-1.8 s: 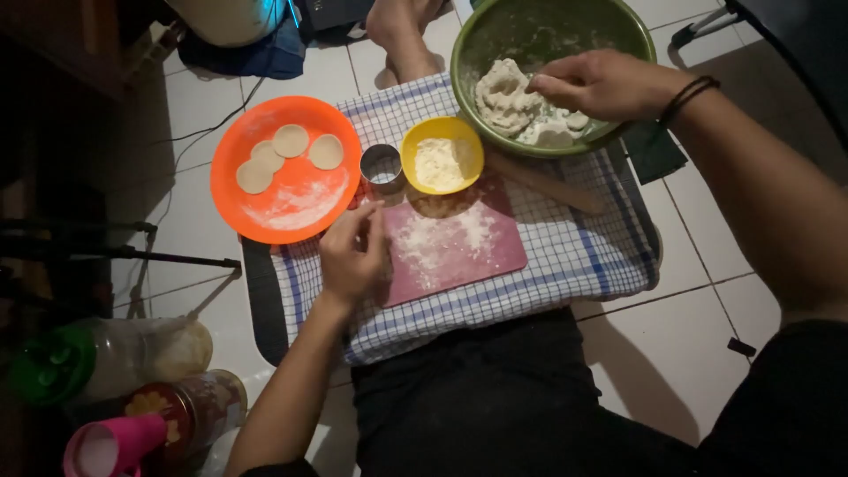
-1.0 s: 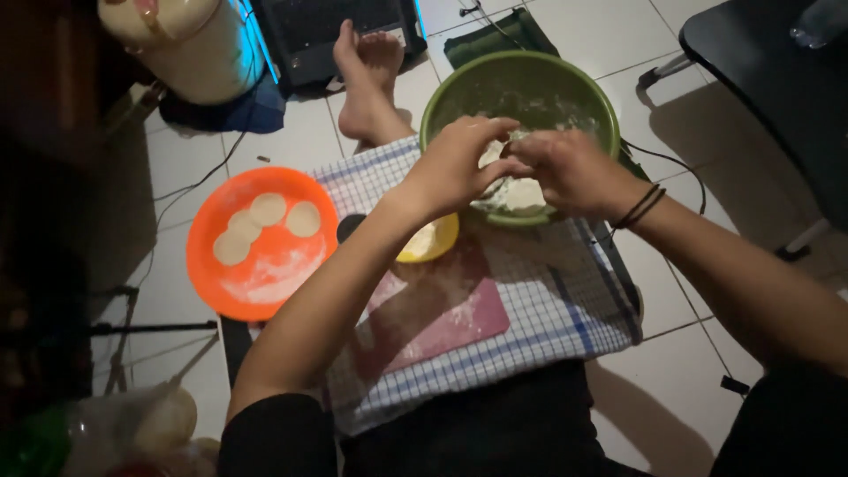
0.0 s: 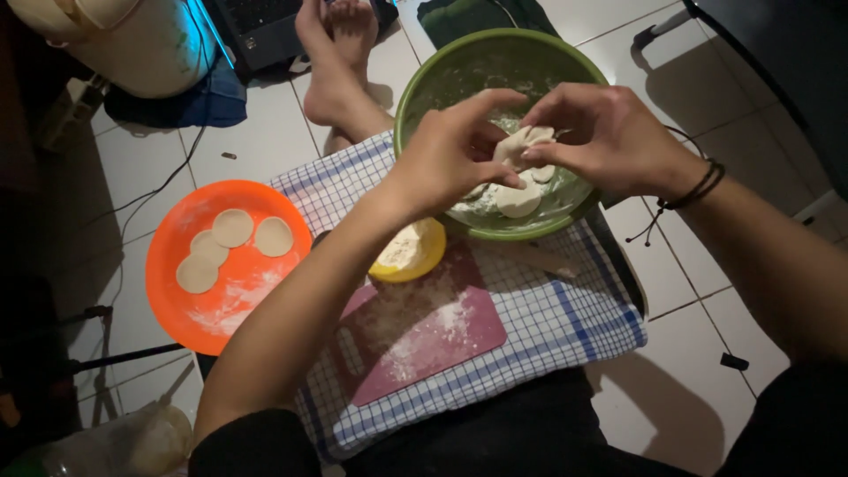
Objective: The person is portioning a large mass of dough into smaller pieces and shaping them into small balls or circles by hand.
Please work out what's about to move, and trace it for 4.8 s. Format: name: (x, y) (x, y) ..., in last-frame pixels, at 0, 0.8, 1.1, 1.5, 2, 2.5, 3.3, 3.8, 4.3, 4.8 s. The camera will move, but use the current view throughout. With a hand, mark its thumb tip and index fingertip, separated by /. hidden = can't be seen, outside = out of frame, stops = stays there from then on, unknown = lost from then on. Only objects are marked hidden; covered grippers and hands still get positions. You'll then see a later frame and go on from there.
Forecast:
small piece of dough: (522, 146) (519, 120) (519, 131) (517, 116) (514, 131) (514, 147) (514, 160) (507, 170) (517, 157) (520, 156)
left hand: (516, 184)/(521, 101) (503, 140)/(504, 122) (520, 147)/(513, 124) (520, 136)/(523, 79) (505, 141)/(514, 124) (501, 165)/(505, 85) (514, 161)/(509, 166) (514, 161)/(523, 169) (518, 172)/(517, 173) (506, 169)/(499, 173)
right hand: (536, 162)/(528, 131) (531, 164)/(515, 100) (514, 173)/(505, 148) (517, 157)/(516, 168) (522, 153)/(519, 166) (530, 176)/(534, 177) (522, 179)/(555, 188) (518, 177)/(549, 183) (517, 166)/(558, 182) (524, 169)/(532, 159)

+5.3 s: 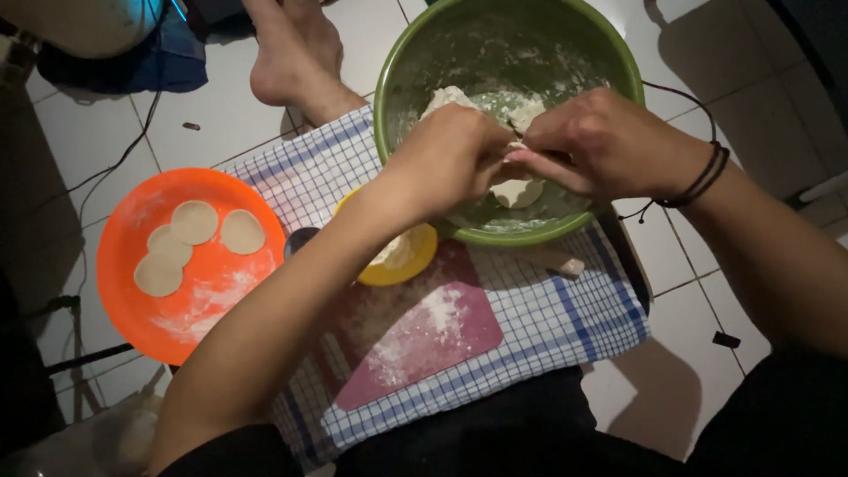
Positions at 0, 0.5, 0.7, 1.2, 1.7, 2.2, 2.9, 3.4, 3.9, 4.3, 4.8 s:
small piece of dough: (514, 147) (514, 136) (517, 127) (511, 127) (515, 149) (532, 129) (506, 141) (512, 134) (508, 114) stops
left hand: (505, 168)/(501, 165) (522, 157)/(507, 155) (510, 151)/(499, 154) (516, 133)/(500, 145) (513, 155)/(501, 163) (512, 150)/(506, 156) (502, 132)/(508, 129) (517, 151)/(504, 141) (512, 137)/(511, 115) (509, 124)/(513, 116) (501, 117)/(506, 101)
right hand: (523, 162)/(544, 175) (523, 152)/(533, 154) (534, 146)/(532, 139) (525, 150)/(525, 145) (525, 173)/(528, 171) (536, 157)/(525, 132) (512, 169)/(483, 71) (509, 150)/(496, 84) (512, 133)/(512, 103) (502, 144)/(513, 140) (509, 141)/(503, 137)

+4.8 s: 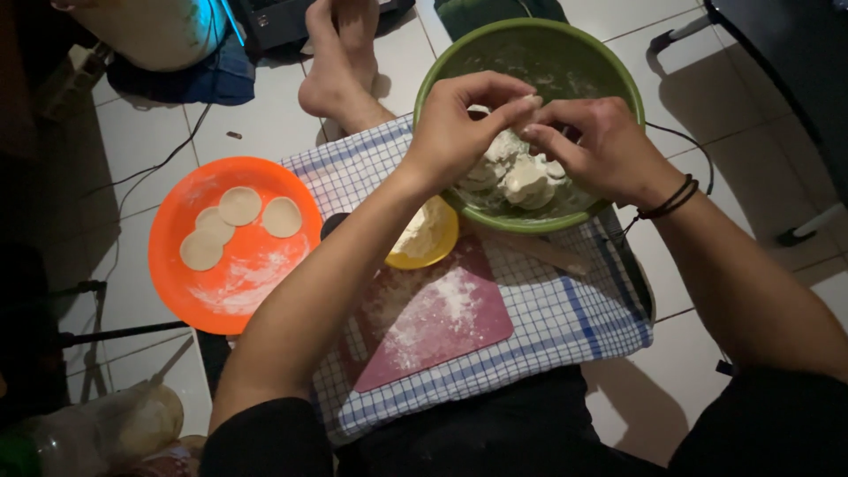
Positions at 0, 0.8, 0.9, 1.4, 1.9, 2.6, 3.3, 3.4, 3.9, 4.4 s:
small piece of dough: (529, 109) (525, 131) (527, 127) (528, 120) (522, 115) (534, 123) (543, 127) (545, 124) (531, 105) (532, 102)
left hand: (527, 109)/(532, 97) (537, 139)/(516, 135) (539, 133)/(517, 132) (522, 117)/(523, 121) (523, 114)/(526, 100) (535, 127)/(531, 126) (536, 137)/(544, 119) (533, 132)/(537, 124) (537, 112)/(528, 94) (534, 120)/(537, 85)
right hand: (531, 137)/(526, 134) (545, 146)/(532, 138) (538, 142)/(544, 154) (528, 143)/(520, 146) (531, 144)/(518, 124) (537, 150)/(520, 141) (533, 154)/(533, 167) (536, 158)/(521, 154) (525, 141)/(536, 166) (539, 143)/(521, 137)

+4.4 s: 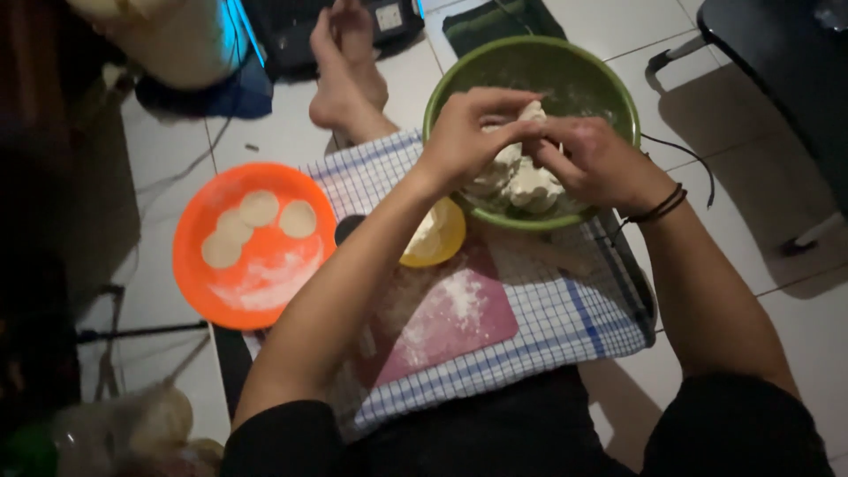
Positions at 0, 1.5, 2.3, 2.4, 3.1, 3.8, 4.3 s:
small piece of dough: (533, 114) (532, 139) (522, 129) (516, 128) (493, 106) stops
left hand: (534, 130)/(537, 99) (539, 146)/(539, 128) (534, 133)/(531, 125) (527, 132)/(523, 126) (495, 109)/(491, 104) (482, 101)/(484, 91) (483, 102)/(484, 96)
right hand: (539, 151)/(523, 146) (533, 157)/(545, 177) (531, 151)/(530, 160) (525, 156)/(524, 154) (529, 161)/(517, 143) (497, 144)/(492, 134) (507, 117)/(497, 108)

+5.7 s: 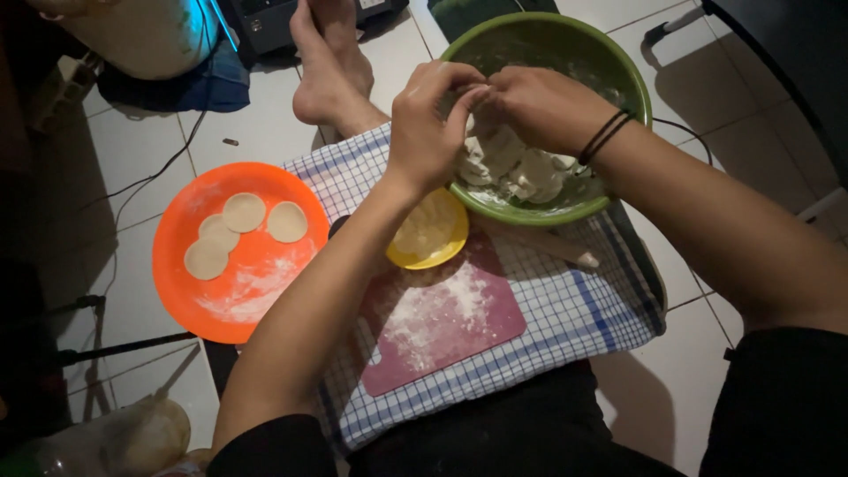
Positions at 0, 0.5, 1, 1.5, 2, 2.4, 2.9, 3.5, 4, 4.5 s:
small piece of dough: (482, 91) (486, 90) (486, 87) (482, 93) (451, 256) (423, 307) (422, 304) (418, 301) (396, 301) (384, 292)
left hand: (479, 94)/(479, 84) (480, 95)/(481, 88) (485, 94)/(482, 86) (486, 97)/(480, 88) (448, 251)/(441, 239) (430, 304)/(424, 290) (425, 298)/(416, 286) (418, 299)/(413, 289) (401, 295)/(399, 285) (384, 284)/(380, 271)
right hand: (503, 117)/(490, 117) (491, 92)/(491, 83) (491, 80)/(487, 76) (515, 81)/(503, 72) (504, 228)/(498, 201) (452, 308)/(451, 282) (454, 308)/(454, 283) (449, 318)/(447, 289) (444, 286)/(438, 262) (463, 279)/(459, 259)

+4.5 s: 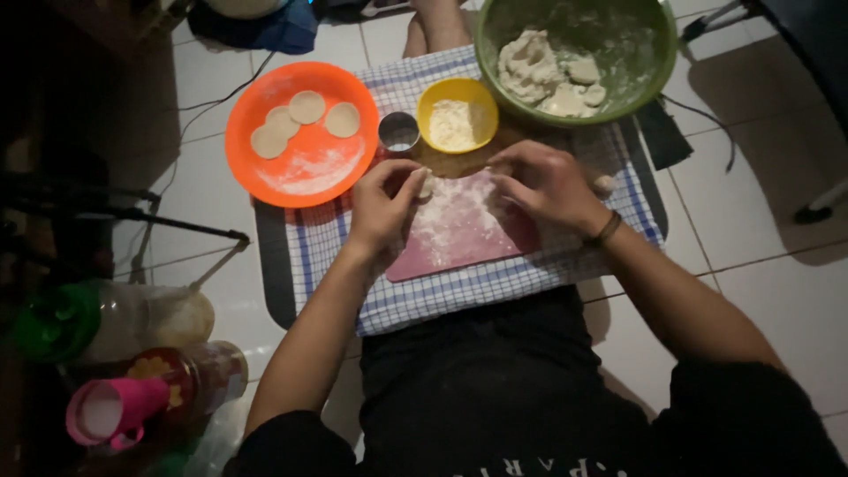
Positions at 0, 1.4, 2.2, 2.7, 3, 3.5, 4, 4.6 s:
small piece of dough: (424, 186) (449, 194) (448, 199) (452, 201) (452, 202) (448, 194) stops
left hand: (427, 175)/(424, 167) (463, 214)/(457, 187) (451, 199)/(446, 187) (447, 204)/(444, 198) (452, 201)/(447, 190) (450, 191)/(446, 176) (449, 198)/(445, 184) (444, 193)/(435, 174)
right hand: (495, 183)/(495, 165) (460, 199)/(455, 198) (484, 192)/(477, 175) (547, 152)/(562, 102) (569, 180)/(581, 149) (598, 208)/(607, 194) (560, 212)/(569, 194) (461, 212)/(446, 210)

